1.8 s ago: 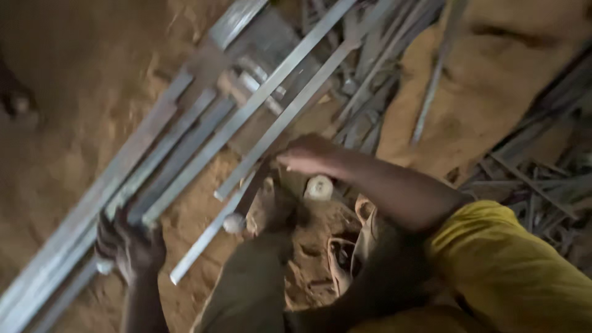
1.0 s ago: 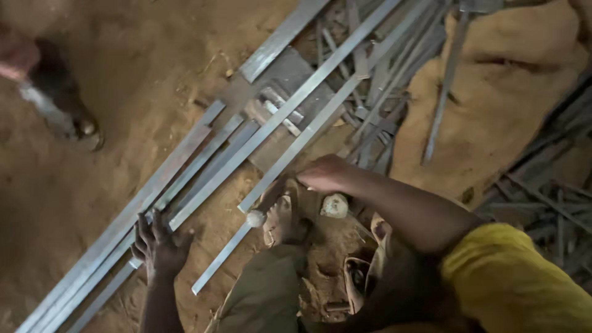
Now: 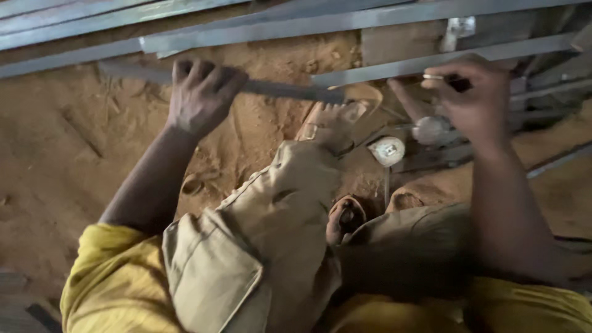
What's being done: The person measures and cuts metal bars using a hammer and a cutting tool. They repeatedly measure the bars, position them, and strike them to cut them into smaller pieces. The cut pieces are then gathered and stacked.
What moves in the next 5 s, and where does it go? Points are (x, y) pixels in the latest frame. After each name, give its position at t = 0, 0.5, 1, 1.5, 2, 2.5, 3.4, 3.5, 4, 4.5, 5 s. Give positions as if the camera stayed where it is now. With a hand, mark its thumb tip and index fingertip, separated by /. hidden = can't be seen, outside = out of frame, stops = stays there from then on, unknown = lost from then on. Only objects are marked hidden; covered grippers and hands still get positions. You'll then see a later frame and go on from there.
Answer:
short flat metal bar: (222, 82) (275, 38) (279, 26) (284, 30) (268, 32) (275, 30) (254, 39) (247, 50) (279, 42) (276, 41) (280, 37)
small white chalk piece: (432, 78) (457, 68) hidden hidden hidden hidden hidden outside (392, 19) (381, 18) (386, 18)
left hand: (233, 85)/(243, 77) (267, 30)/(274, 8) (270, 30)/(266, 5) (230, 25)/(222, 4) (217, 30)/(211, 10) (221, 27)/(216, 9) (213, 56)/(191, 44) (199, 65)/(186, 46) (195, 65)/(183, 49) (197, 62)/(182, 47) (198, 59)/(185, 40)
right hand: (424, 81)/(431, 73) (459, 80)/(458, 74) (439, 83)/(439, 82) (460, 82)/(463, 80) (469, 61)/(473, 54) (408, 29)/(409, 7) (358, 44)/(361, 6) (374, 15)/outside (401, 19)/(404, 13) (395, 21)/(393, 19) (397, 19)/(392, 19)

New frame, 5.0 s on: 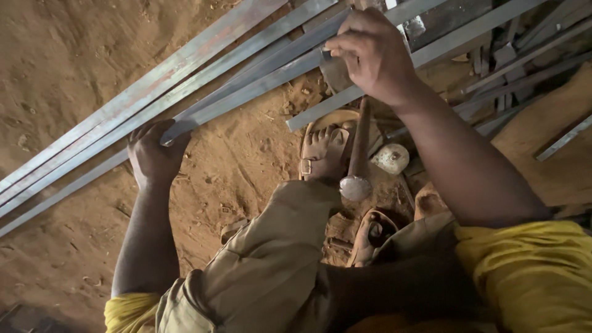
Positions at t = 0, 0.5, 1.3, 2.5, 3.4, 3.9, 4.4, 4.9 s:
short flat metal bar: (244, 95) (233, 104) (264, 175) stops
long flat metal bar: (402, 12) (402, 12) (331, 54) (338, 20) (335, 27) (341, 19) (331, 28) (327, 28)
long-handled chisel cutter: (566, 139) (566, 139) (566, 139) outside (409, 114) (412, 111) (397, 116) (394, 113)
small white chalk piece: (327, 49) (380, 82) hidden hidden hidden hidden hidden hidden
left hand: (188, 134)/(174, 123) (214, 131)/(198, 98) (216, 131)/(190, 106) (251, 83)/(227, 77) (251, 82)/(227, 79) (251, 78)/(224, 76) (252, 80)/(225, 77) (242, 83)/(225, 75)
right hand: (338, 46)/(332, 48) (396, 76)/(392, 76) (552, 94)/outside (558, 134)/(536, 141) (439, 138)/(437, 148) (442, 137)/(445, 152) (435, 145)/(438, 156) (435, 142)/(439, 157)

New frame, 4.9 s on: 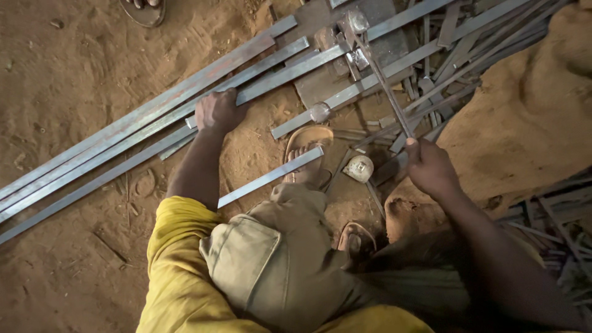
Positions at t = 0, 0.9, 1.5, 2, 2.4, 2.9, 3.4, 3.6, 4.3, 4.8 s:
long-handled chisel cutter: (384, 83) (402, 78) (381, 86) (379, 80) (382, 83) (385, 75) (384, 80) (383, 81) (381, 81) (392, 76)
right hand: (409, 140)/(414, 156) (423, 137)/(426, 152) (403, 138)/(407, 151) (404, 138)/(408, 150) (407, 138)/(412, 154) (411, 136)/(415, 147) (410, 137)/(416, 155) (409, 137)/(416, 152) (408, 137)/(414, 150) (414, 130)/(415, 143)

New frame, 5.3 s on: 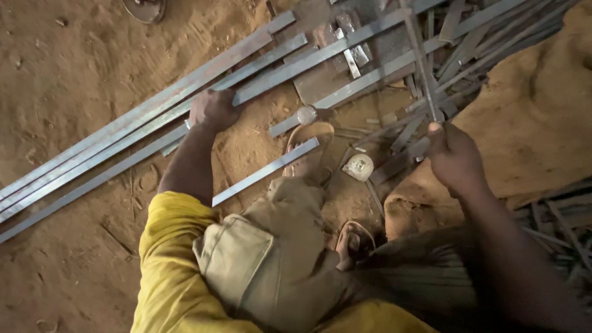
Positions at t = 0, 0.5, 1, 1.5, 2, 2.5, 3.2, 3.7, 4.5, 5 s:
long-handled chisel cutter: (419, 56) (382, 80) (381, 77) (381, 78) (386, 69) (386, 77) (382, 81) (381, 79) (425, 59) (380, 82)
right hand: (434, 125)/(433, 141) (406, 136)/(413, 150) (405, 138)/(413, 152) (406, 138)/(415, 152) (407, 130)/(412, 142) (410, 142)/(415, 157) (406, 142)/(412, 159) (406, 141)/(413, 156) (438, 132)/(440, 152) (406, 147)/(408, 152)

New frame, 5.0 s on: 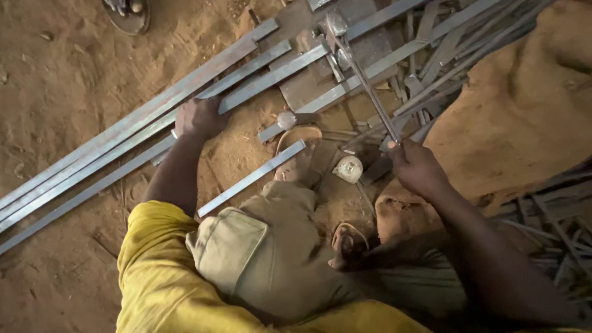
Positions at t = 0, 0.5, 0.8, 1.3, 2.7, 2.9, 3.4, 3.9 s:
long flat metal bar: (307, 58) (308, 60) (305, 63) (303, 60) (333, 60) (333, 60) (393, 39) (293, 71)
long-handled chisel cutter: (366, 85) (367, 85) (367, 88) (367, 85) hidden (505, 115) stops
left hand: (233, 115)/(221, 107) (230, 112)/(219, 108) (231, 114)/(219, 108) (230, 116)/(220, 107) (258, 114)/(247, 89) (274, 104)/(266, 84) (361, 68)/(366, 56) (218, 124)/(215, 125)
right hand: (395, 147)/(397, 152) (390, 146)/(398, 153) (391, 146)/(398, 156) (389, 145)/(398, 157) (476, 104)/(497, 111) (474, 113)/(498, 119) (491, 116)/(525, 119) (492, 98)/(519, 99)

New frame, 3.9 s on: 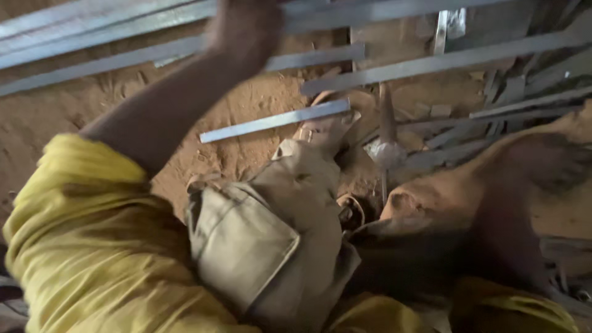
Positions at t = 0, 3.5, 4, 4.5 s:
short flat metal bar: (276, 121) (277, 41) (283, 42) (277, 44)
long flat metal bar: (398, 8) (391, 38) stops
small white chalk piece: hidden (424, 68) (412, 11) (399, 13)
left hand: (262, 37)/(257, 38) (222, 56)/(210, 44) (194, 49)/(178, 52) (187, 57)/(172, 57)
right hand: (571, 133)/outside (414, 68)/(412, 64) (412, 55)/(405, 33) (404, 48)/(394, 33)

